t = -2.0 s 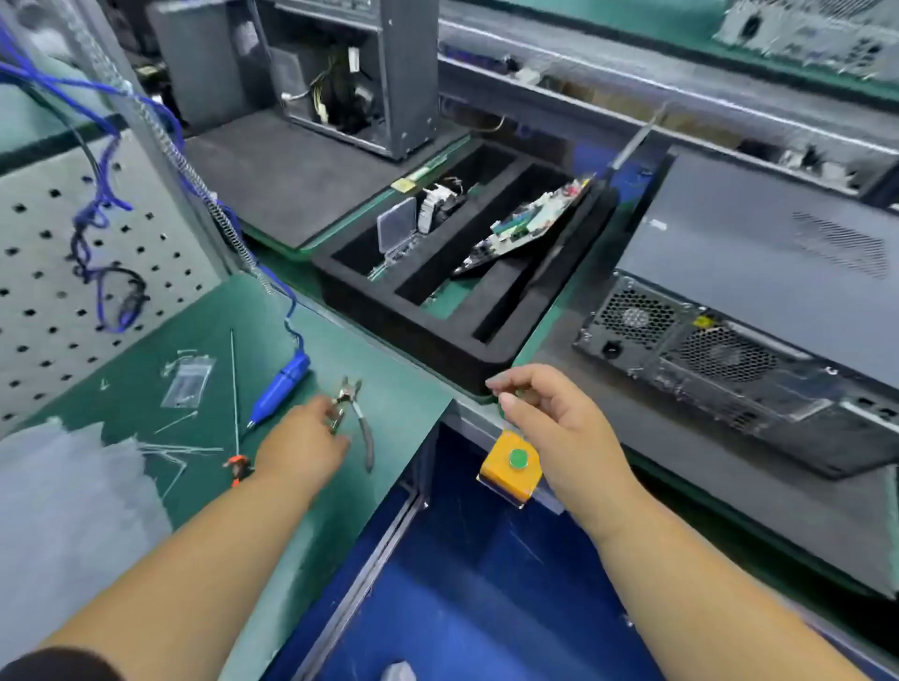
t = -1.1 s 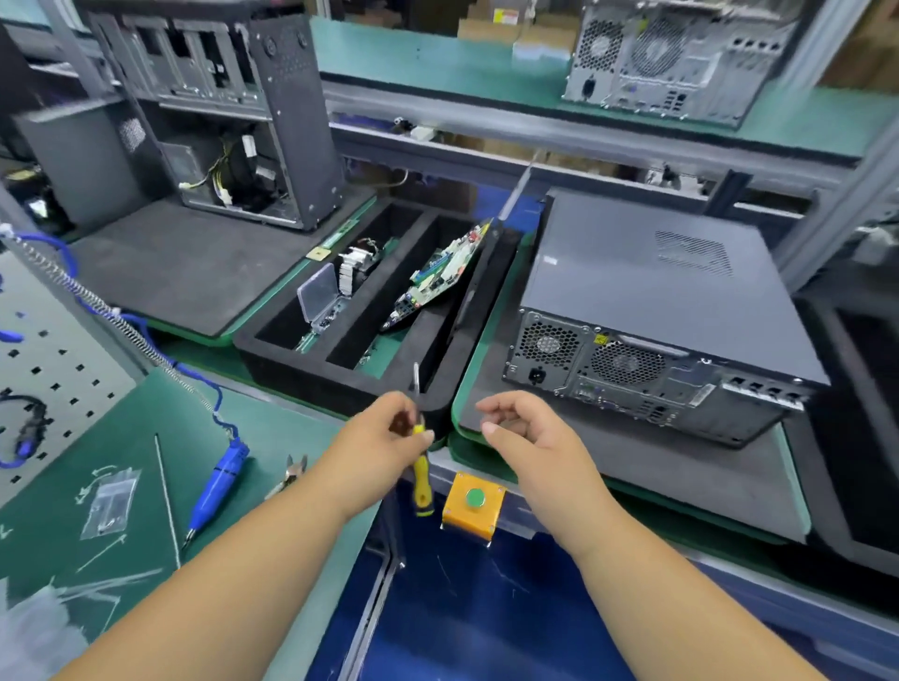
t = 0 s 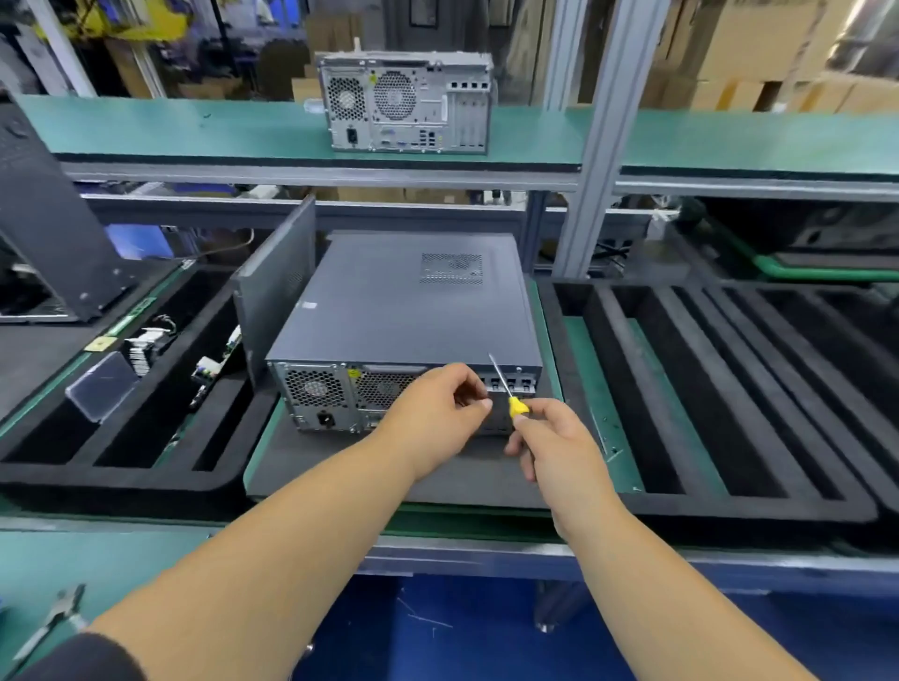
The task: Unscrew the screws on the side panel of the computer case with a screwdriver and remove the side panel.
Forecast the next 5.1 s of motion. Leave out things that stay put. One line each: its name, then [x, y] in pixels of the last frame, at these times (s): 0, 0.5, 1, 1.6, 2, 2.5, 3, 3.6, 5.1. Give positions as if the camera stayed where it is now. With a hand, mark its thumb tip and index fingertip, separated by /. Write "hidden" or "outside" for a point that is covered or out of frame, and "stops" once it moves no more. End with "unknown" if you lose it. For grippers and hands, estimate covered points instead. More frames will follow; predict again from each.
yellow and black screwdriver: [518, 409] [536, 423] [536, 423] [535, 430] [530, 417] [520, 429] [533, 435] [537, 416] [534, 433]
left hand: [487, 399]/[486, 396] [504, 382]/[518, 351] [510, 369]/[527, 351] [509, 367]/[526, 350] [506, 371]/[525, 349] [496, 371]/[525, 350] [494, 371]/[526, 348] [495, 372]/[525, 349] [505, 360]/[543, 385]
right hand: [519, 416]/[510, 407] [536, 427]/[530, 420] [538, 429]/[531, 421] [535, 419]/[504, 416] [526, 418]/[515, 420] [520, 412]/[507, 431] [531, 417]/[505, 436] [539, 409]/[532, 441] [531, 420]/[506, 432]

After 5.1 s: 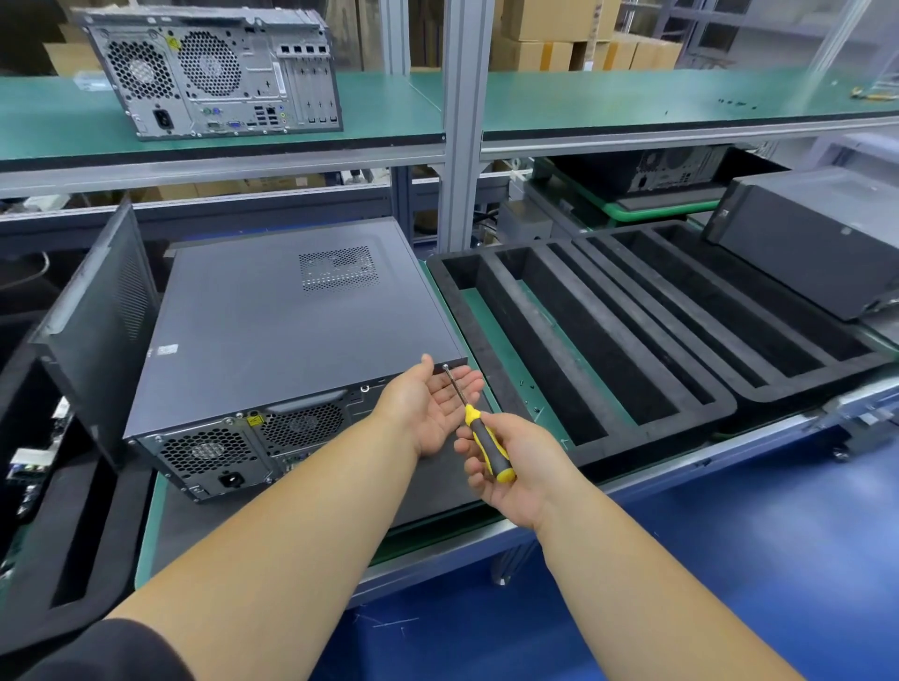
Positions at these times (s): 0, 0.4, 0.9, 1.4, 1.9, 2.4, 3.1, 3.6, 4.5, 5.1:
left hand: [429, 359]/[473, 376] [430, 360]/[472, 377] [433, 362]/[472, 381] [434, 360]/[473, 380] [433, 359]/[474, 379] [434, 360]/[474, 380] [448, 355]/[472, 377] [452, 357]/[463, 372] [443, 368]/[466, 373] [438, 361]/[469, 375]
right hand: [474, 418]/[452, 437] [475, 414]/[450, 435] [476, 412]/[452, 436] [471, 416]/[449, 436] [468, 412]/[455, 430] [462, 412]/[456, 428] [479, 418]/[455, 434] [468, 420]/[471, 418] [488, 420]/[472, 437] [478, 413]/[466, 429]

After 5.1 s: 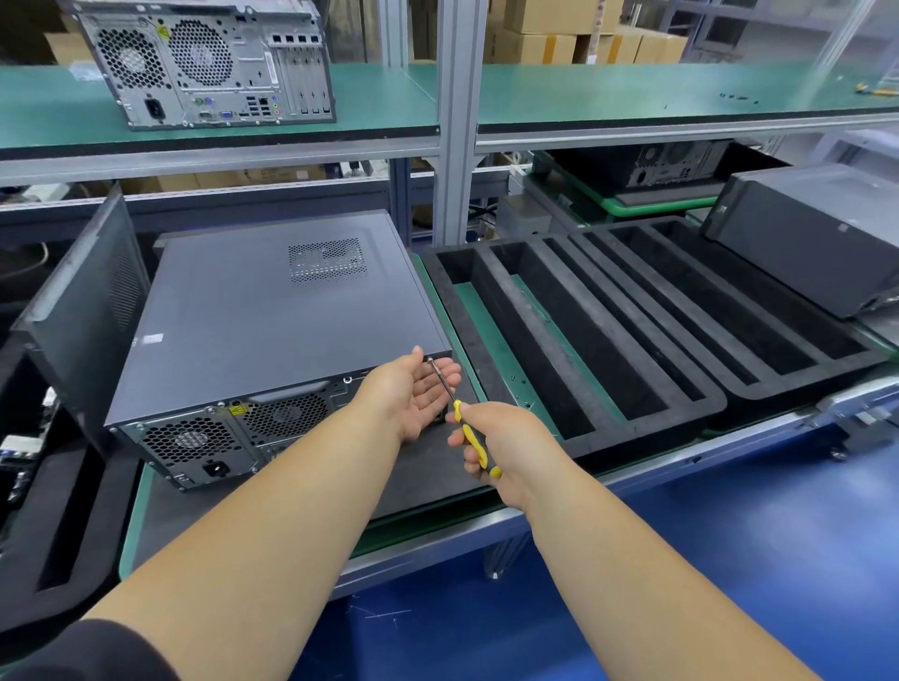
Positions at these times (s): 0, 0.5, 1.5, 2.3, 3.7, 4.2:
yellow and black screwdriver: [468, 427] [466, 422] [464, 426] [571, 430] [253, 482] [232, 488]
small silver screw: [428, 358] [430, 359] [435, 366] [528, 396] hidden hidden
left hand: [421, 353]/[452, 368] [421, 353]/[451, 370] [436, 350]/[447, 365] [514, 403]/[531, 397] [210, 416]/[238, 417] [211, 413]/[226, 413]
right hand: [459, 406]/[446, 421] [463, 400]/[434, 423] [451, 403]/[440, 425] [559, 423]/[549, 426] [238, 459]/[227, 477] [219, 458]/[205, 478]

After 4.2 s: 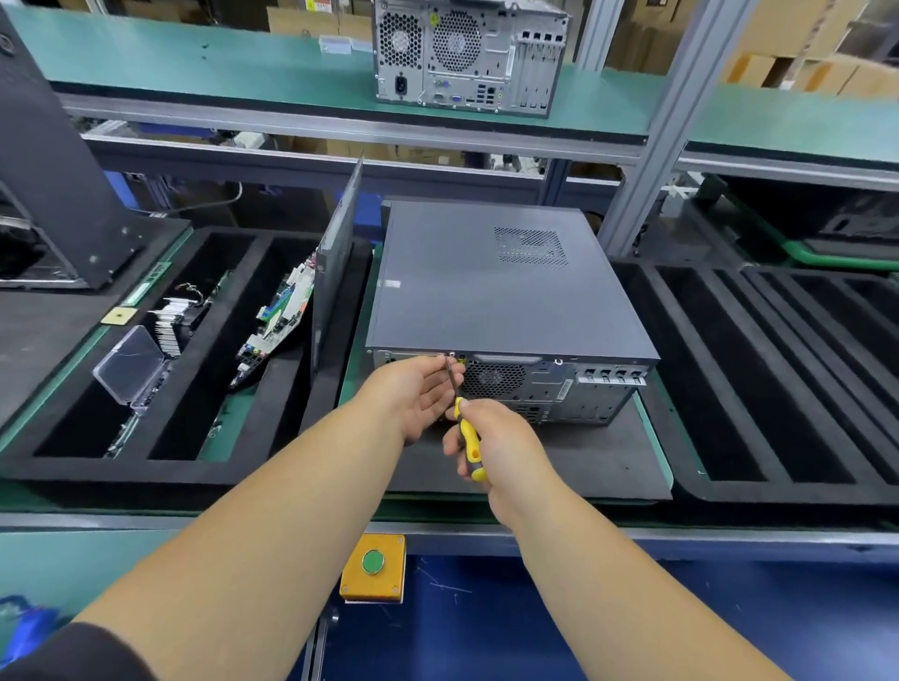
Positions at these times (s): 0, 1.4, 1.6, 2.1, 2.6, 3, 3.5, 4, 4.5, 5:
left hand: [444, 359]/[457, 363] [458, 362]/[463, 368] [453, 363]/[463, 366] [452, 362]/[462, 365] [463, 366]/[462, 381] [458, 364]/[468, 377] [454, 361]/[468, 380] [460, 368]/[463, 379] [451, 369]/[470, 373] [462, 367]/[463, 380]
right hand: [461, 400]/[445, 413] [457, 406]/[427, 417] [443, 403]/[428, 415] [450, 410]/[428, 427] [440, 395]/[426, 413] [427, 412]/[434, 424] [425, 417]/[433, 425] [454, 406]/[432, 424] [425, 414]/[444, 423] [450, 401]/[431, 423]

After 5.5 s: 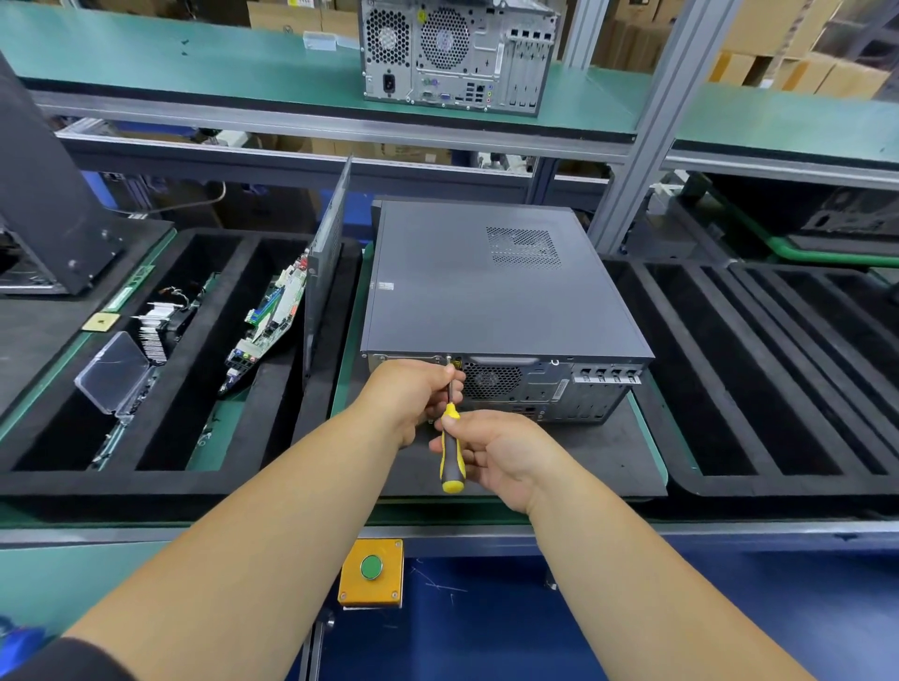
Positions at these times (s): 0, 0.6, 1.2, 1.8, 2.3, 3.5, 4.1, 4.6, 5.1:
yellow and black screwdriver: [451, 435] [457, 434] [453, 432] [454, 434] [466, 434] [630, 409] [743, 410] [662, 429] [648, 434]
small silver screw: [448, 358] [449, 359] [450, 359] [448, 359] [449, 365] [586, 406] hidden hidden hidden
left hand: [450, 370]/[465, 378] [447, 370]/[467, 375] [450, 368]/[461, 378] [448, 344]/[457, 367] [456, 350]/[461, 365] [583, 397]/[603, 423] [647, 402]/[669, 411] [637, 395]/[659, 401] [619, 393]/[637, 399]
right hand: [441, 423]/[433, 424] [454, 413]/[436, 427] [454, 405]/[426, 420] [437, 407]/[440, 422] [430, 409]/[435, 430] [589, 411]/[596, 413] [728, 415]/[722, 407] [660, 419]/[665, 416] [651, 422]/[646, 415]

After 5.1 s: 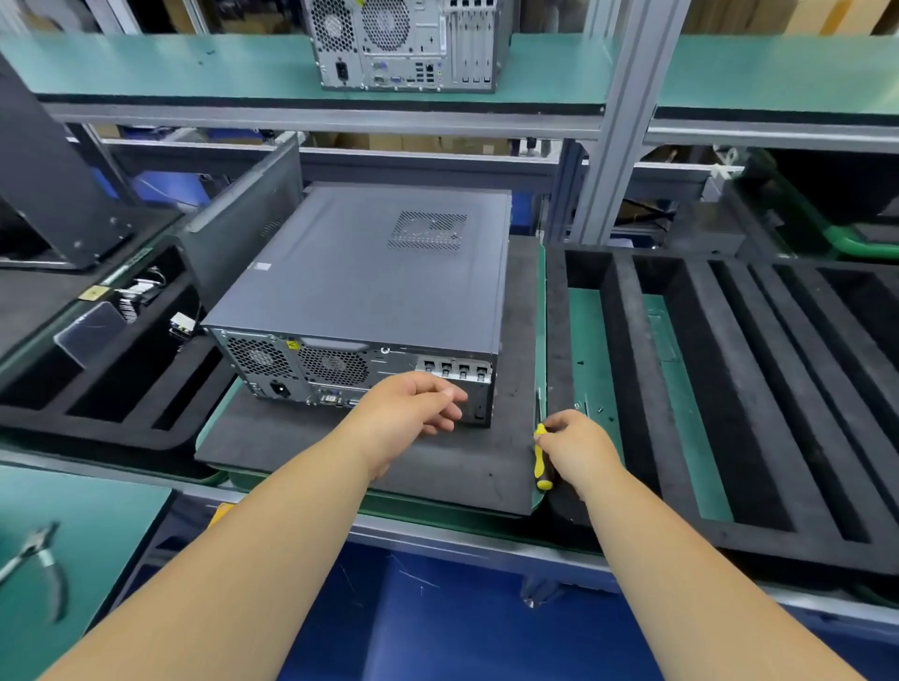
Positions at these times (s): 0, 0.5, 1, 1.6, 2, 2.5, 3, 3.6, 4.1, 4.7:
dark gray vented side panel: [385, 261] [385, 261] [381, 264] [385, 266] [385, 267] [384, 268] [372, 270] [381, 267] [373, 252] [440, 207]
left hand: [445, 390]/[464, 399] [360, 337]/[367, 341] [321, 347]/[314, 276] [321, 340]/[314, 278] [314, 341]/[312, 283] [316, 349]/[309, 284] [208, 320]/[194, 319] [214, 303]/[218, 312] [207, 254]/[218, 258] [289, 234]/[285, 203]
right hand: [541, 432]/[543, 424] [543, 380]/[547, 361] [349, 360]/[370, 282] [364, 356]/[379, 290] [371, 356]/[378, 296] [368, 357]/[374, 291] [429, 337]/[473, 300] [486, 342]/[503, 349] [465, 297]/[474, 306] [597, 284]/[637, 260]

